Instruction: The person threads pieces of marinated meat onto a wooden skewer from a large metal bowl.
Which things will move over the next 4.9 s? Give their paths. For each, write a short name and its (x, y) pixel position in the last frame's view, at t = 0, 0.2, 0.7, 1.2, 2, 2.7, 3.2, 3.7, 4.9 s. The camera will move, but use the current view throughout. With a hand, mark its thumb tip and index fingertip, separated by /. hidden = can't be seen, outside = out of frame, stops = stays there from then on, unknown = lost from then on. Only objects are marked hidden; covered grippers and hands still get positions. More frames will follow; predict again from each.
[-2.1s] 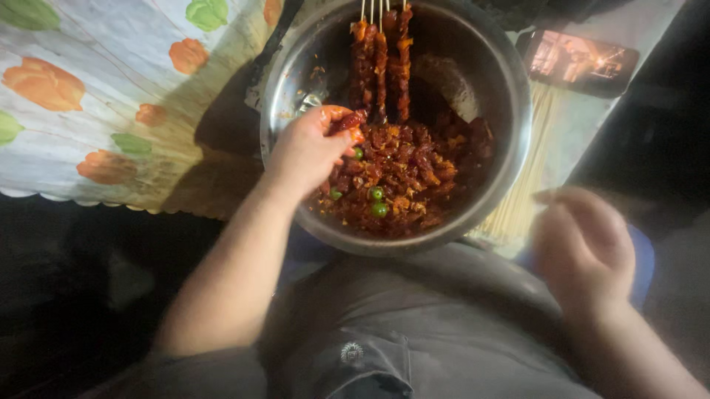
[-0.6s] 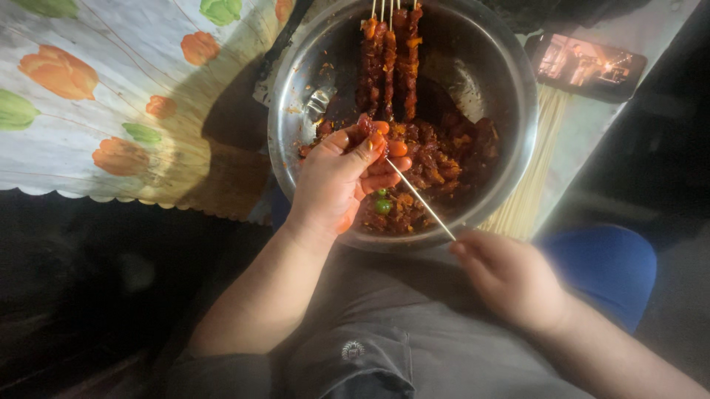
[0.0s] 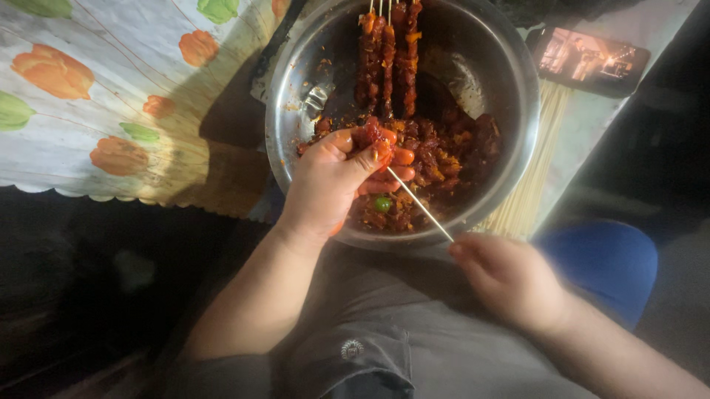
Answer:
wooden skewer: (417, 199) (420, 202) (424, 198) (427, 200) (427, 202) (433, 180) (443, 172) (438, 178) (411, 195)
red marinated meat piece: (374, 137) (385, 149) (393, 159) (411, 171) (416, 170) (457, 198) (452, 188) (449, 192) (424, 207)
orange fatty meat piece: hidden hidden hidden hidden hidden hidden hidden (358, 164) (365, 147)
left hand: (377, 143)/(391, 142) (389, 158)/(402, 155) (375, 144)/(391, 138) (392, 157)/(417, 154) (392, 160)/(418, 156) (453, 205)/(466, 187) (347, 149)/(349, 136) (357, 166)/(356, 160) (350, 129)/(359, 122)
right hand: (461, 258)/(457, 246) (459, 256)/(456, 245) (464, 252)/(462, 242) (460, 253)/(458, 246) (458, 257)/(458, 248) (469, 244)/(467, 235) (473, 237)/(470, 229) (471, 241)/(466, 232) (458, 256)/(455, 244)

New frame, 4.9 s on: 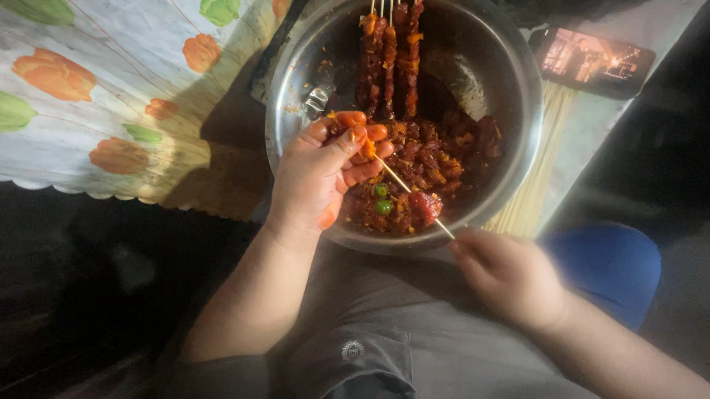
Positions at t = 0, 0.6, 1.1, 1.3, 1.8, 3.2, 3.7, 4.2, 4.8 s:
wooden skewer: (412, 194) (415, 195) (415, 196) (415, 198) (420, 195) (420, 200) (426, 190) (441, 179) (434, 179)
red marinated meat piece: (425, 206) (428, 207) (426, 206) (428, 210) (433, 207) (434, 215) (443, 208) (453, 197) (448, 196)
orange fatty meat piece: (365, 146) (378, 153) (387, 162) (387, 167) (393, 167) (400, 176) (428, 184) (439, 175) (433, 175)
left hand: (350, 128)/(359, 121) (371, 145)/(375, 135) (377, 154)/(389, 144) (366, 137)/(382, 135) (368, 144)/(375, 141) (390, 167)/(404, 165) (401, 170)/(418, 162) (341, 149)/(337, 137) (349, 185)/(345, 182)
right hand: (459, 255)/(456, 243) (457, 252)/(458, 245) (456, 252)/(457, 243) (459, 254)/(458, 245) (461, 251)/(463, 241) (462, 256)/(462, 248) (465, 250)/(464, 243) (473, 244)/(469, 232) (471, 245)/(464, 232)

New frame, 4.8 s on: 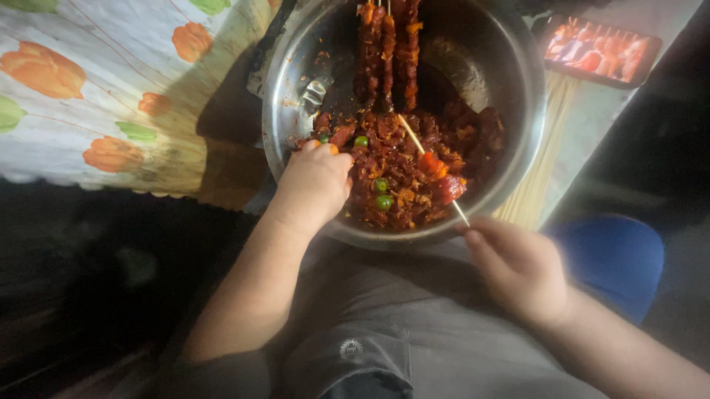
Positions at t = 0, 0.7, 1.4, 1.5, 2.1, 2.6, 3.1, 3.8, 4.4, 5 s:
wooden skewer: (434, 171) (430, 172) (410, 193) (411, 194) (413, 192) (416, 192) (417, 193) (422, 174) (418, 167) (418, 164)
red marinated meat piece: (448, 188) (444, 190) (427, 208) (428, 207) (429, 206) (434, 204) (436, 208) (439, 194) (443, 200) (444, 198)
orange fatty meat piece: (433, 166) (429, 169) (408, 191) (409, 190) (411, 189) (414, 188) (416, 192) (428, 174) (426, 176) (430, 182)
red marinated meat piece: hidden (361, 136) (354, 128) (356, 131) (374, 152) (379, 153) (391, 162) (410, 153) (401, 139) (413, 158)
left hand: (347, 177)/(343, 174) (346, 138)/(375, 131) (351, 122)/(359, 112) (352, 123)/(358, 115) (363, 139)/(374, 131) (363, 140)/(374, 137) (381, 160)/(391, 153) (429, 186)/(439, 171) (438, 189)/(448, 173) (416, 174)/(430, 154)
right hand: (472, 238)/(465, 224) (470, 238)/(462, 226) (458, 253)/(456, 242) (458, 252)/(457, 241) (458, 251)/(457, 240) (461, 250)/(460, 237) (460, 251)/(460, 242) (462, 243)/(453, 231) (465, 245)/(458, 234) (464, 245)/(458, 234)

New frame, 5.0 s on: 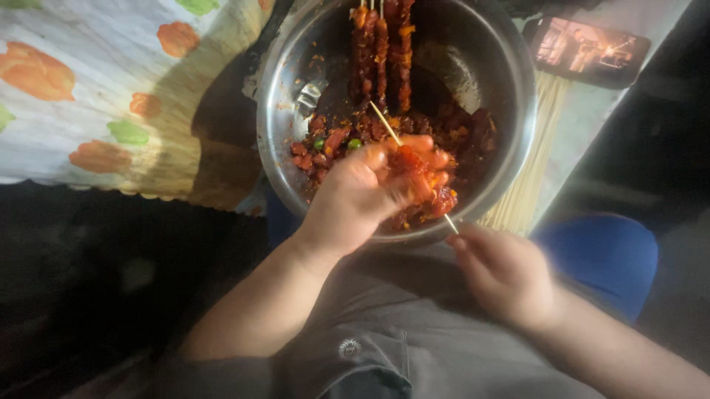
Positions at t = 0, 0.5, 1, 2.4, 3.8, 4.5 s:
wooden skewer: (414, 167) (431, 165) (428, 167) (402, 193) (408, 194) (434, 169)
red marinated meat piece: (440, 201) (455, 198) (454, 198) (431, 215) (440, 221) (460, 202)
orange fatty meat piece: (426, 185) (444, 179) (440, 180) (415, 202) (426, 207) (448, 185)
red marinated meat piece: (409, 162) (431, 160) (426, 160) (398, 188) (408, 193) (437, 167)
red marinated meat piece: hidden hidden hidden (338, 132) (389, 174) (419, 146)
left hand: (412, 177)/(426, 158) (310, 136)/(310, 129) (324, 180)/(320, 178) (332, 125)/(339, 119) (377, 166)/(386, 155) (319, 128)/(314, 115)
right hand: (460, 247)/(454, 236) (471, 242)/(466, 231) (473, 243)/(466, 231) (461, 259)/(454, 248) (463, 262)/(460, 251) (476, 244)/(470, 235)

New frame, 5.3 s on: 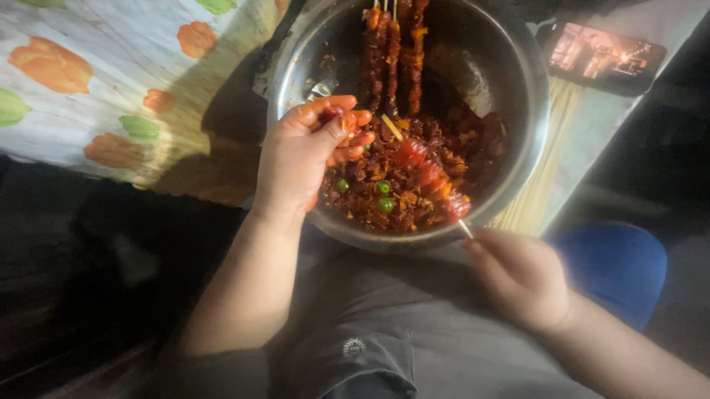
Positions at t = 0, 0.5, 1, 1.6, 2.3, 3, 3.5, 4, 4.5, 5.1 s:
wooden skewer: (427, 176) (410, 193) (409, 191) (412, 190) (414, 186) (411, 165) (410, 175) (414, 173) (412, 183) (413, 181)
red marinated meat piece: (455, 206) (440, 218) (439, 218) (444, 217) (442, 213) (443, 210) (443, 217) (450, 217) (448, 222) (449, 223)
orange fatty meat piece: (442, 190) (423, 203) (424, 204) (429, 204) (427, 197) (421, 181) (428, 196) (435, 196) (432, 205) (435, 206)
red marinated meat piece: (428, 173) (410, 189) (411, 192) (414, 194) (413, 178) (411, 162) (411, 175) (416, 172) (416, 184) (422, 187)
red marinated meat piece: (413, 153) (391, 173) (391, 173) (395, 178) (396, 161) (392, 137) (390, 150) (393, 145) (392, 159) (397, 162)
red marinated meat piece: (338, 117) (347, 126) (367, 147) (372, 153) (378, 137) (377, 108) (374, 121) (376, 119) (371, 130) (372, 133)
left hand: (342, 116)/(350, 104) (335, 110)/(350, 101) (366, 139)/(378, 131) (352, 139)/(366, 138) (372, 150)/(378, 114) (441, 203)/(452, 183) (410, 169)/(419, 156) (435, 193)/(441, 158) (374, 136)/(380, 117) (415, 179)/(428, 168)
right hand: (476, 249)/(472, 236) (464, 259)/(462, 248) (467, 261)/(460, 249) (467, 257)/(466, 247) (465, 255)/(460, 245) (456, 249)/(459, 239) (457, 255)/(461, 248) (463, 252)/(466, 243) (464, 258)/(465, 248) (468, 259)/(467, 249)

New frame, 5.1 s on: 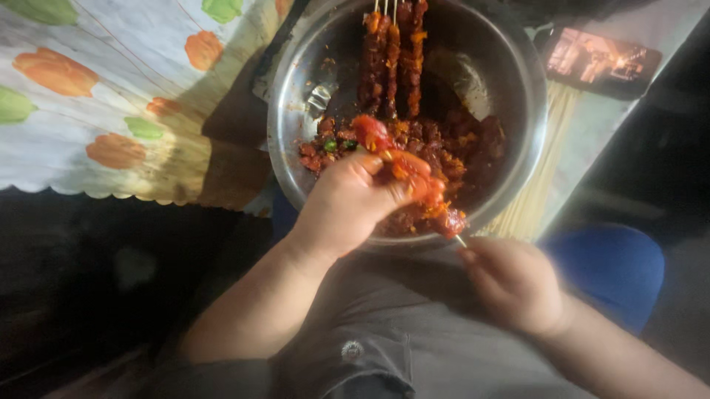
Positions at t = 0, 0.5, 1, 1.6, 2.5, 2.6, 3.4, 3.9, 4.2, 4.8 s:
wooden skewer: (413, 181) (413, 180) (414, 180) (417, 173) (365, 37) stops
red marinated meat piece: (449, 223) (451, 221) (451, 222) (453, 213) (368, 6) stops
orange fatty meat piece: (435, 206) (436, 206) (439, 204) (438, 195) (365, 28) stops
red marinated meat piece: (422, 186) (425, 186) (425, 184) (419, 173) (370, 67) (363, 52) stops
red marinated meat piece: (397, 162) (395, 160) (395, 161) (398, 149) (366, 82) (361, 73) stops
red marinated meat piece: (372, 133) (371, 132) (371, 130) (378, 121) (360, 94) stops
left hand: (416, 179)/(428, 168) (400, 161)/(421, 162) (423, 190)/(435, 185) (360, 143)/(365, 105) (363, 54)/(348, 34) (346, 58)/(333, 37) (336, 177)/(344, 95) (343, 145)/(360, 122) (397, 168)/(397, 124) (373, 181)/(370, 177)
right hand: (469, 259)/(467, 248) (470, 256)/(469, 246) (469, 255)/(466, 247) (474, 250)/(471, 245) (571, 193)/(571, 174) (567, 169)/(574, 162) (515, 176)/(528, 184) (516, 178)/(523, 188) (514, 175)/(530, 179) (560, 172)/(559, 167)

